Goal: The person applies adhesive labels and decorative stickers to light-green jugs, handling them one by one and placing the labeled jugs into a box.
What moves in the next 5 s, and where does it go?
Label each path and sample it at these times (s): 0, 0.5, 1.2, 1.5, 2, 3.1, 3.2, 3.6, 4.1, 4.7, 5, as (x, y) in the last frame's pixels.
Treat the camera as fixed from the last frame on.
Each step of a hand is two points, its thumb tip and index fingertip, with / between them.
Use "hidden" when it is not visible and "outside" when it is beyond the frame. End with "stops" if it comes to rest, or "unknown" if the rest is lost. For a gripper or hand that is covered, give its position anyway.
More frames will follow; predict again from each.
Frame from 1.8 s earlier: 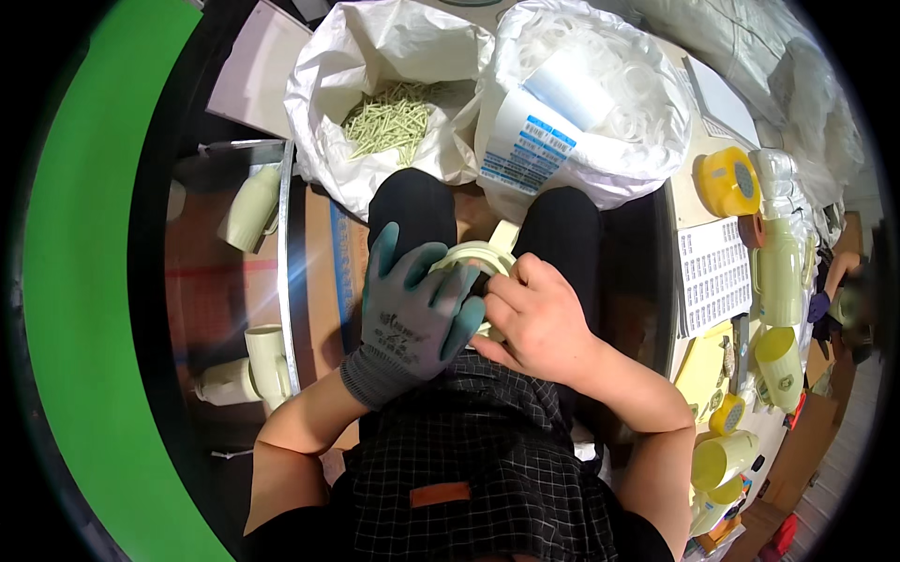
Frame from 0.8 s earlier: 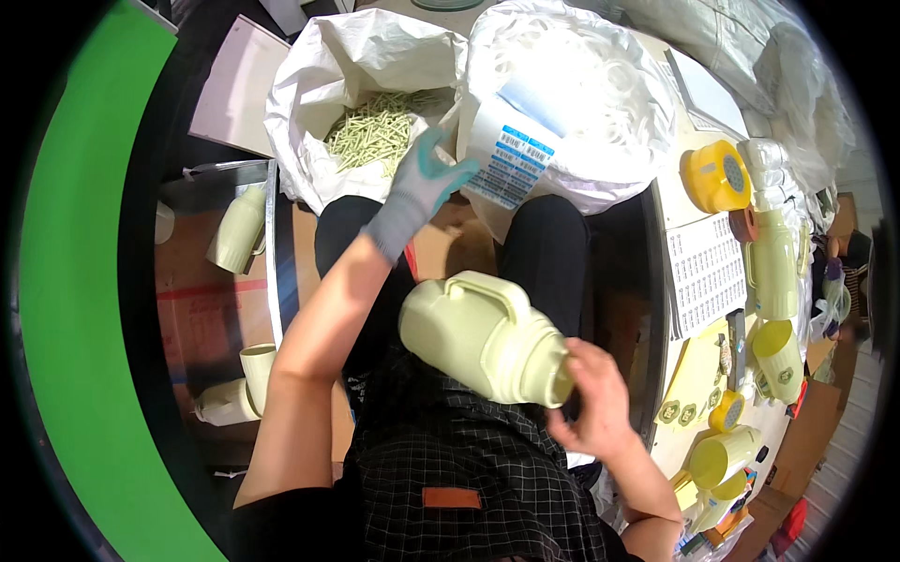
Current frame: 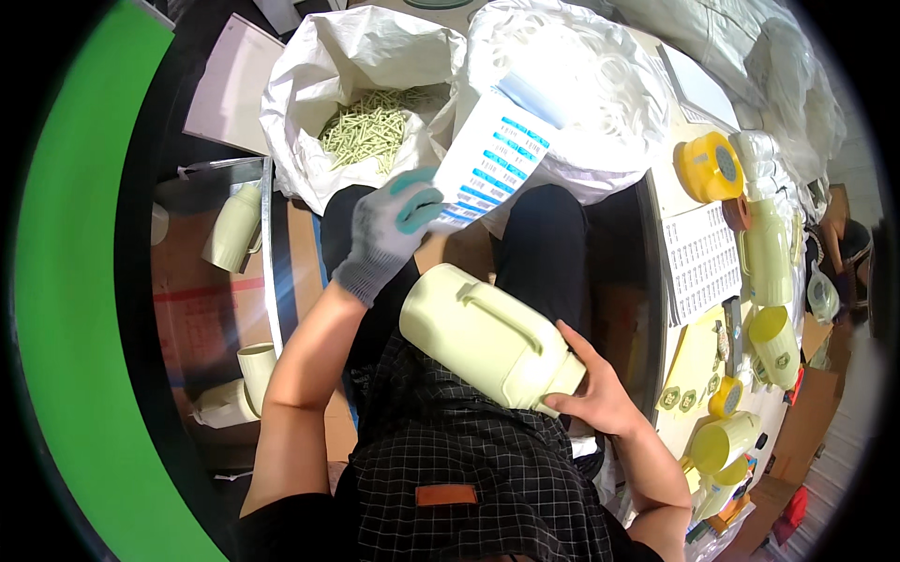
light-green jug: (489, 339) (488, 295) (453, 301) (435, 294) (421, 284) (421, 284) (421, 284) (459, 292) (477, 309) (470, 307) (468, 306)
strip of blue barcode labels: (495, 162) (508, 143) stops
small blade with wrapped handle: (721, 344) (721, 344) (721, 344) (721, 344) (722, 333) hidden hidden (581, 273) (532, 273) (535, 280) (541, 278)
clear logo sticker: hidden hidden hidden hidden hidden hidden (709, 211) (543, 279) (497, 289) stops
left hand: (432, 211)/(434, 197) (383, 275)/(385, 268) (415, 363)/(415, 353) (482, 340)/(497, 293) (598, 309)/(622, 280) (657, 327)/(680, 291) (664, 329)/(685, 292) (517, 360)/(524, 342) (481, 361)/(483, 347) (485, 356)/(487, 320) (477, 357)/(483, 321)
right hand: (546, 404)/(562, 324) (507, 390)/(546, 318) (523, 255)/(535, 225) (571, 241)/(575, 224) (718, 336)/(723, 328) (710, 220)/(713, 236) (713, 211)/(714, 232) (557, 278)/(574, 282) (511, 284)/(535, 282) (512, 292)/(535, 288) (516, 289)/(546, 282)

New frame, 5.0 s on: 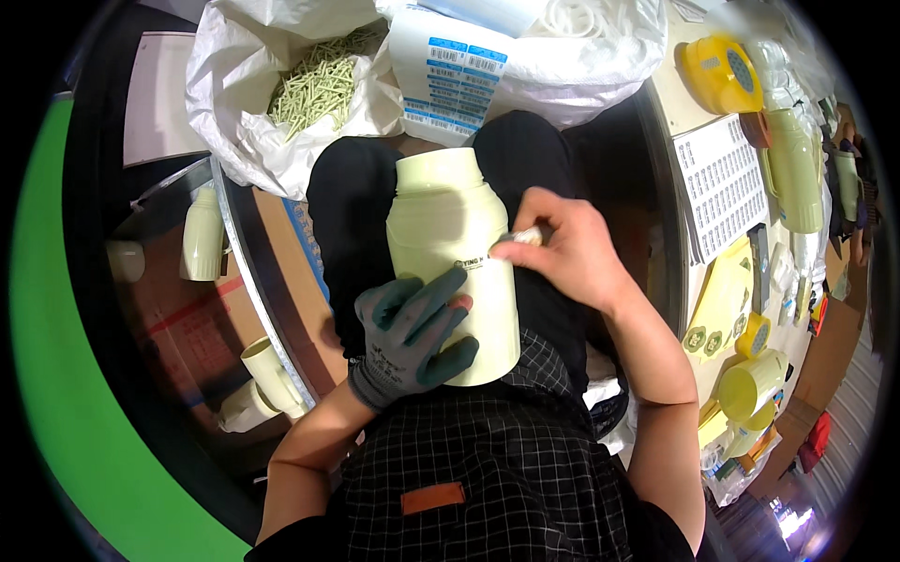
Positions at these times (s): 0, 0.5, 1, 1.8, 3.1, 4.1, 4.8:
light-green jug: (453, 264) (410, 269) (384, 265) (499, 240) (499, 240) (499, 240) (469, 266)
small blade with wrapped handle: (525, 236) (493, 299) (706, 331) (753, 309) (740, 349) (735, 339) (661, 315)
yellow sticker backing sheet: (720, 301) (720, 301) (709, 283) (710, 267) (716, 275) (716, 276) (728, 288)
green flower sticker: (695, 339) (695, 339) (695, 339) (695, 339) (695, 339) (725, 329) (674, 342)
clear logo sticker: (470, 263) (410, 277) hidden hidden hidden hidden hidden
left hand: (463, 338)/(460, 301) (401, 181)/(401, 144) (349, 186)/(366, 153) (681, 354)/(717, 325) (697, 323)/(726, 298) (690, 322)/(725, 302) (516, 392)/(539, 346)
right hand: (496, 253)/(533, 236) (441, 322)/(478, 279) (677, 327)/(698, 315) (730, 289)/(744, 285) (727, 333)/(730, 341) (719, 321)/(726, 336) (671, 312)/(666, 313)

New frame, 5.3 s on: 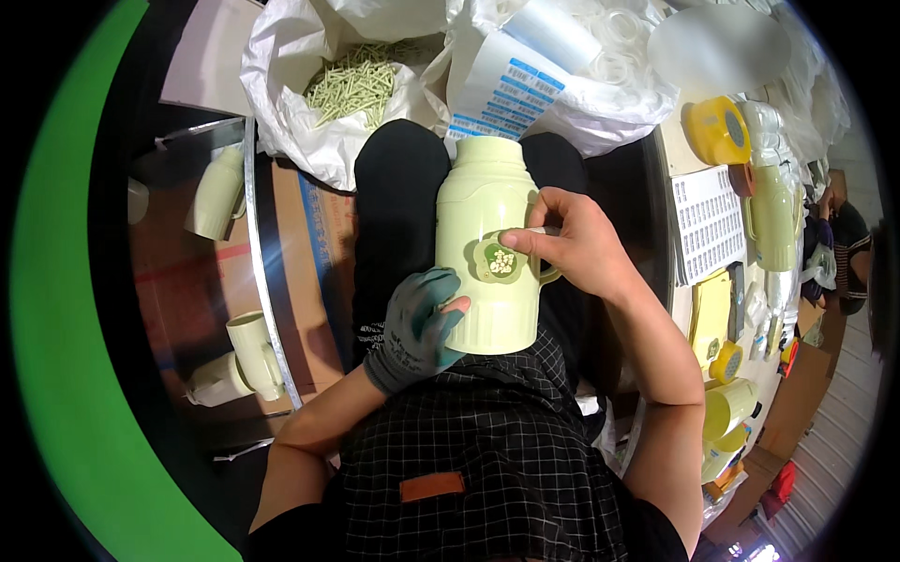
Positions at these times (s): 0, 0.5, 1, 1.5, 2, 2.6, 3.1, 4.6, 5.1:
light-green jug: (488, 246) (487, 247) (579, 227) hidden hidden hidden hidden hidden hidden
light-green jug: (218, 381) (218, 381) (218, 381) (218, 381) (280, 323) (404, 226) (419, 222) (494, 281) (489, 251)
small blade with wrapped handle: (534, 232) (561, 204) (611, 316) hidden hidden (724, 325) stops
green flower sticker: (499, 259) (496, 264) (577, 213) hidden hidden hidden hidden hidden hidden
translucent white ring: hidden hidden hidden hidden hidden hidden hidden (646, 61) (494, 246)
left hand: (465, 324)/(466, 298) (464, 328)/(479, 297) (552, 316)/(577, 289) (290, 292)/(262, 287) (245, 291)/(234, 296) (472, 194)/(495, 173) (479, 292)/(467, 248) (524, 334)/(517, 256) (500, 297)/(490, 257)
right hand: (502, 240)/(542, 238) (523, 208)/(573, 201) (566, 304)/(606, 280) (750, 314)/(768, 321) (718, 270)/(749, 267) (457, 374)/(522, 293) (449, 275)/(493, 201) (643, 62)/(646, 60) (510, 304)/(522, 269)

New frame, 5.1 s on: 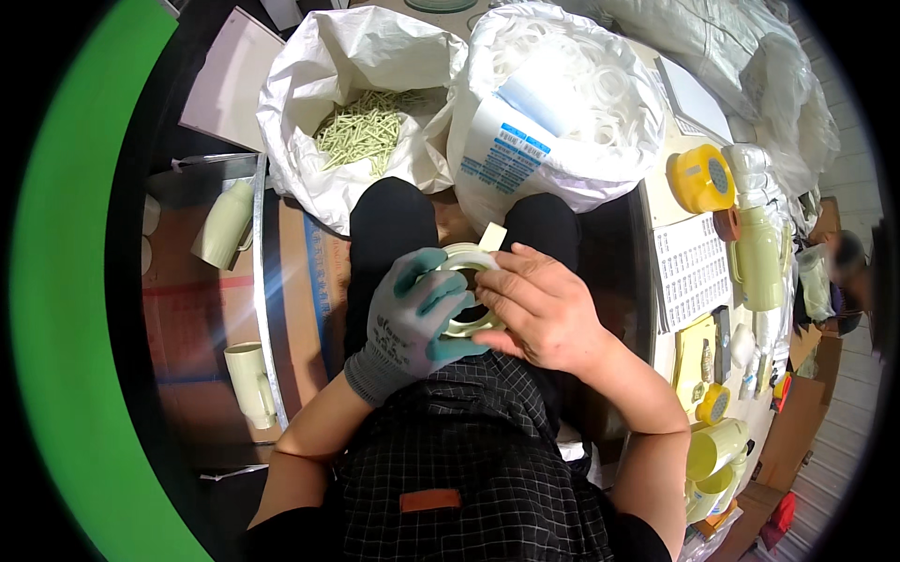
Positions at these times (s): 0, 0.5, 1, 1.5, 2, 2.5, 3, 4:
light-green jug: (468, 285) (460, 279) (468, 280) (472, 282) (476, 315) (455, 232) (419, 241) (476, 348)
strip of blue barcode labels: (506, 155) (506, 155) (506, 155) (506, 155) (499, 166) (502, 154) (502, 154) (497, 176)
left hand: (475, 325)/(466, 288) (470, 302)/(452, 262) (452, 276)/(441, 268) (462, 268)/(462, 257) (494, 174)/(474, 131) (433, 185)/(405, 138) (414, 251)/(416, 223) (456, 220)/(451, 186)
right hand: (481, 329)/(490, 297) (473, 341)/(481, 310) (464, 329)/(488, 309) (464, 332)/(491, 308) (517, 406)/(527, 388) (450, 340)/(463, 283) (451, 310)/(468, 274) (528, 415)/(540, 326)

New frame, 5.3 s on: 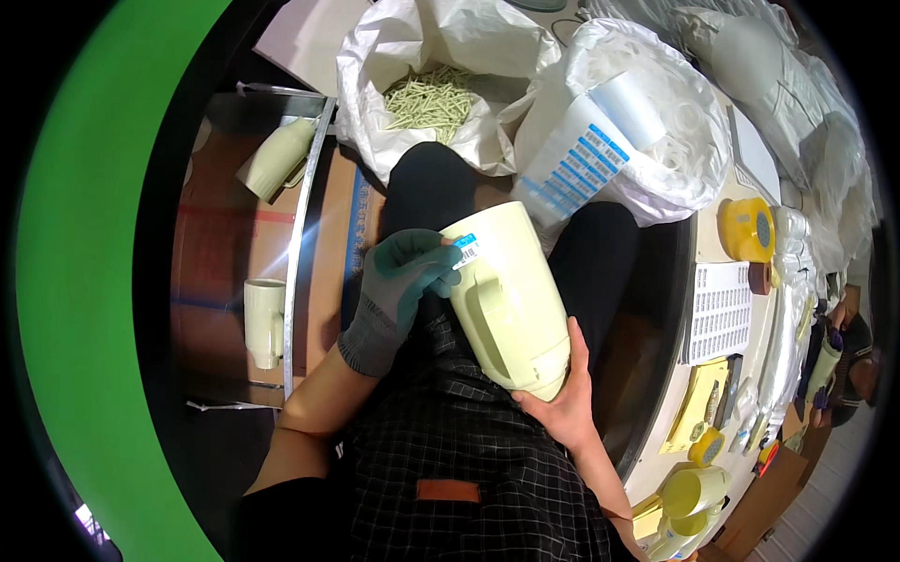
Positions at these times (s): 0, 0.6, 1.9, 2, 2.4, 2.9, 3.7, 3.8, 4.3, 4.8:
light-green jug: (509, 299) (524, 315) (525, 269) (525, 269) (525, 269) (525, 269) (526, 288) (526, 288) (527, 288) (546, 278)
small blade with wrapped handle: (713, 400) hidden hidden hidden hidden hidden (590, 279) (588, 281) (611, 280) (649, 371)
clear logo sticker: hidden hidden hidden hidden hidden (674, 259) (546, 286) (546, 286) (542, 289) (528, 243)
left hand: (438, 253)/(440, 246) (423, 283)/(416, 238) (658, 351)/(695, 335) (658, 351)/(695, 335) (659, 351)/(691, 336) (622, 408)/(628, 388) (510, 333)/(524, 325) (510, 333)/(523, 323) (505, 335)/(523, 312) (471, 288)/(493, 266)
right hand: (513, 394)/(573, 318) (614, 373)/(629, 291) (737, 310)/(735, 318) (739, 294)/(739, 303) (737, 288)/(740, 299) (682, 261)/(687, 279) (563, 281)/(582, 289) (563, 283)/(583, 289) (566, 276)/(603, 279) (524, 353)/(546, 322)

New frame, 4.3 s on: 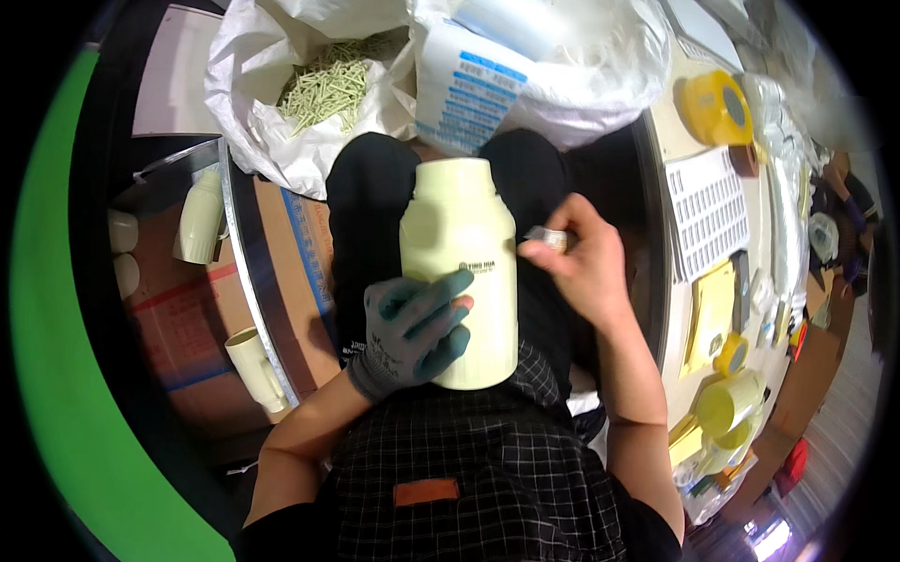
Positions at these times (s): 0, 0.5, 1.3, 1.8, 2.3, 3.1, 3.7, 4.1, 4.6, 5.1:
light-green jug: (460, 273) (464, 268) (526, 280) (526, 280) (526, 280) (526, 280) (526, 280) (526, 280) (480, 279) (457, 278)
small blade with wrapped handle: (548, 239) (628, 311) (684, 372) (695, 366) (689, 356) (696, 351) (698, 349) (680, 333) (633, 296) (500, 331)
green flower sticker: (717, 341) (717, 341) (717, 341) (717, 341) (717, 341) (717, 341) (717, 339) (732, 350) (643, 252) (456, 302)
clear logo sticker: (477, 267) (429, 235) hidden hidden hidden hidden hidden hidden hidden hidden
left hand: (454, 331)/(461, 303) (391, 304)/(401, 275) (511, 166)/(516, 105) (641, 370)/(676, 360) (643, 355)/(681, 340) (643, 357)/(688, 341) (642, 355)/(687, 340) (646, 357)/(689, 343) (553, 408)/(584, 389) (474, 387)/(454, 349)
right hand: (495, 249)/(545, 232) (475, 349)/(482, 316) (687, 371)/(690, 366) (691, 369)/(695, 372) (688, 353)/(695, 357) (692, 353)/(696, 357) (692, 351)/(698, 355) (723, 367)/(725, 356) (619, 301)/(639, 270) (489, 341)/(465, 316)

